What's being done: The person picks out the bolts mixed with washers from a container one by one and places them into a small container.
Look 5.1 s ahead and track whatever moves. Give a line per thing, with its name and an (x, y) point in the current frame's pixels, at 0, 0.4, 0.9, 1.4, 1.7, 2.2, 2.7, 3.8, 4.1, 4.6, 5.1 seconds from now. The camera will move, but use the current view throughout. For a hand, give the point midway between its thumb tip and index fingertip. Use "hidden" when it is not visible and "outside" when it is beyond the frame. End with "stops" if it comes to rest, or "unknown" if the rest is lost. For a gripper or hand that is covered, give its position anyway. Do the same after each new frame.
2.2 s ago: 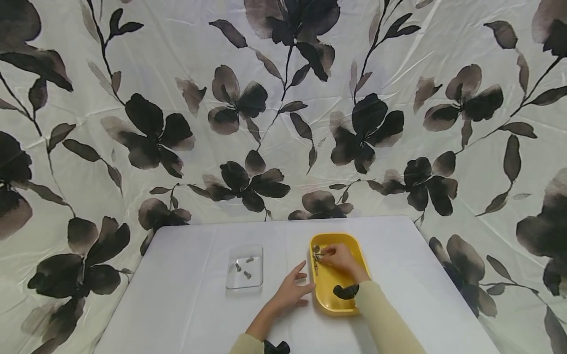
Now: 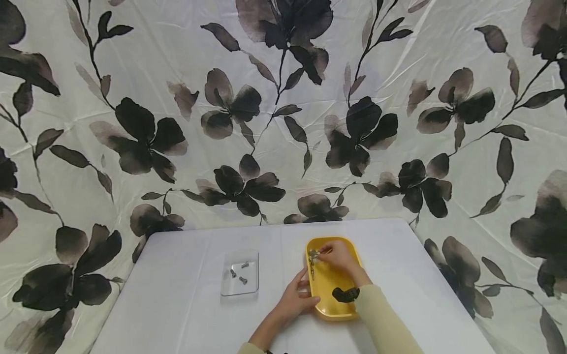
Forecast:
small metal bolt: (315, 254) (314, 250) (308, 244) (294, 239) (281, 239) (265, 240) (256, 244) (243, 257) (241, 259) (229, 294) (229, 294)
left hand: (305, 279) (305, 280) (302, 277) (282, 264) (261, 258) (220, 257) (208, 265) (216, 272) stops
right hand: (309, 253) (306, 250) (301, 244) (287, 241) (275, 240) (259, 241) (250, 244) (238, 258) (237, 259) (235, 259) (250, 249)

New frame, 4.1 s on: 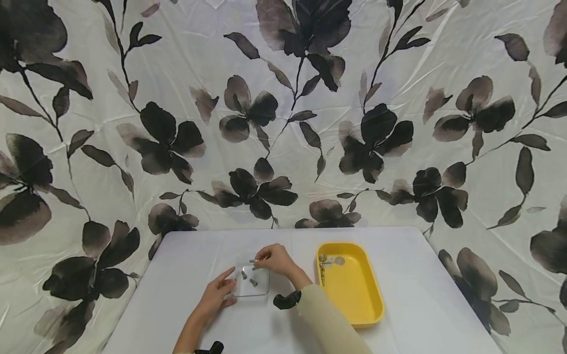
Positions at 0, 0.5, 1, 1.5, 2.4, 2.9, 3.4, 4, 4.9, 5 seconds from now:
small metal bolt: (252, 261) (240, 296) stops
left hand: (229, 272) (229, 273) (229, 272) (224, 265) (263, 258) (288, 266) (303, 278) (314, 287) stops
right hand: (249, 261) (247, 260) (262, 251) (294, 243) (320, 248) (322, 257) (320, 260) (320, 262) stops

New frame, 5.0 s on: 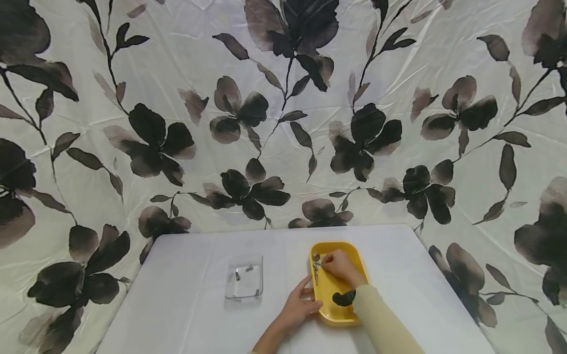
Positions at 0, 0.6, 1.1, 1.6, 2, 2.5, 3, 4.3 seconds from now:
long thin metal bolt: (318, 265) (318, 262) (313, 248) (299, 241) (286, 239) (269, 239) (260, 242) (247, 263)
left hand: (309, 287) (308, 287) (308, 287) (308, 287) (296, 281) (246, 264) (217, 260) (223, 273)
right hand: (313, 264) (313, 260) (308, 249) (295, 243) (282, 240) (267, 239) (257, 243) (244, 264)

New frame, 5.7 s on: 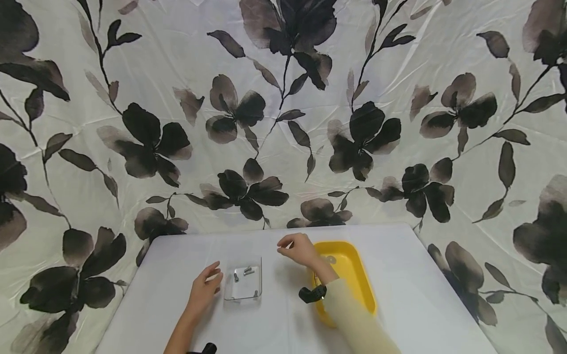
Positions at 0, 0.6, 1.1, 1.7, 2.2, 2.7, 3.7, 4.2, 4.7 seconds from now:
short thick metal bolt: hidden hidden hidden hidden hidden hidden (317, 261) (315, 248) (310, 240)
left hand: (215, 266) (243, 253) (279, 259) (298, 278) (307, 285) (307, 286) (307, 286) (308, 287) (302, 280)
right hand: (270, 247) (294, 243) (308, 247) (309, 261) (308, 265) (308, 265) (310, 261) (310, 249) (304, 241)

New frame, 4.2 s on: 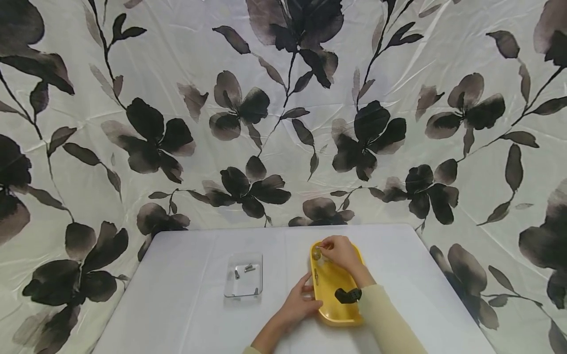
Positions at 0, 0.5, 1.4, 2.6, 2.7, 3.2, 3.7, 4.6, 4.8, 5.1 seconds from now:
short thick metal bolt: (317, 247) (312, 239) (277, 239) (251, 255) (250, 256) (252, 276) stops
left hand: (309, 286) (303, 279) (230, 262) (221, 273) (222, 272) (222, 273) (222, 274) (241, 256) (253, 255) (273, 258)
right hand: (312, 248) (306, 240) (273, 240) (247, 256) (246, 256) (241, 259) (245, 257) (287, 242) (294, 242) (303, 243)

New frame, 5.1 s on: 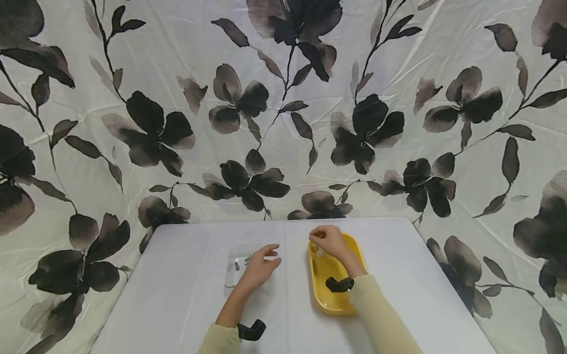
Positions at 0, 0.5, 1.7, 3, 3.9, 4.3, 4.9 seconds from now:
small metal bolt: (315, 268) (315, 268) (315, 266) (316, 254) (289, 228) (269, 226) (252, 230)
left hand: (272, 250) (293, 263) (307, 277) (301, 273) (252, 255) (226, 250) (214, 254)
right hand: (301, 236) (309, 249) (311, 266) (309, 255) (284, 229) (264, 226) (246, 231)

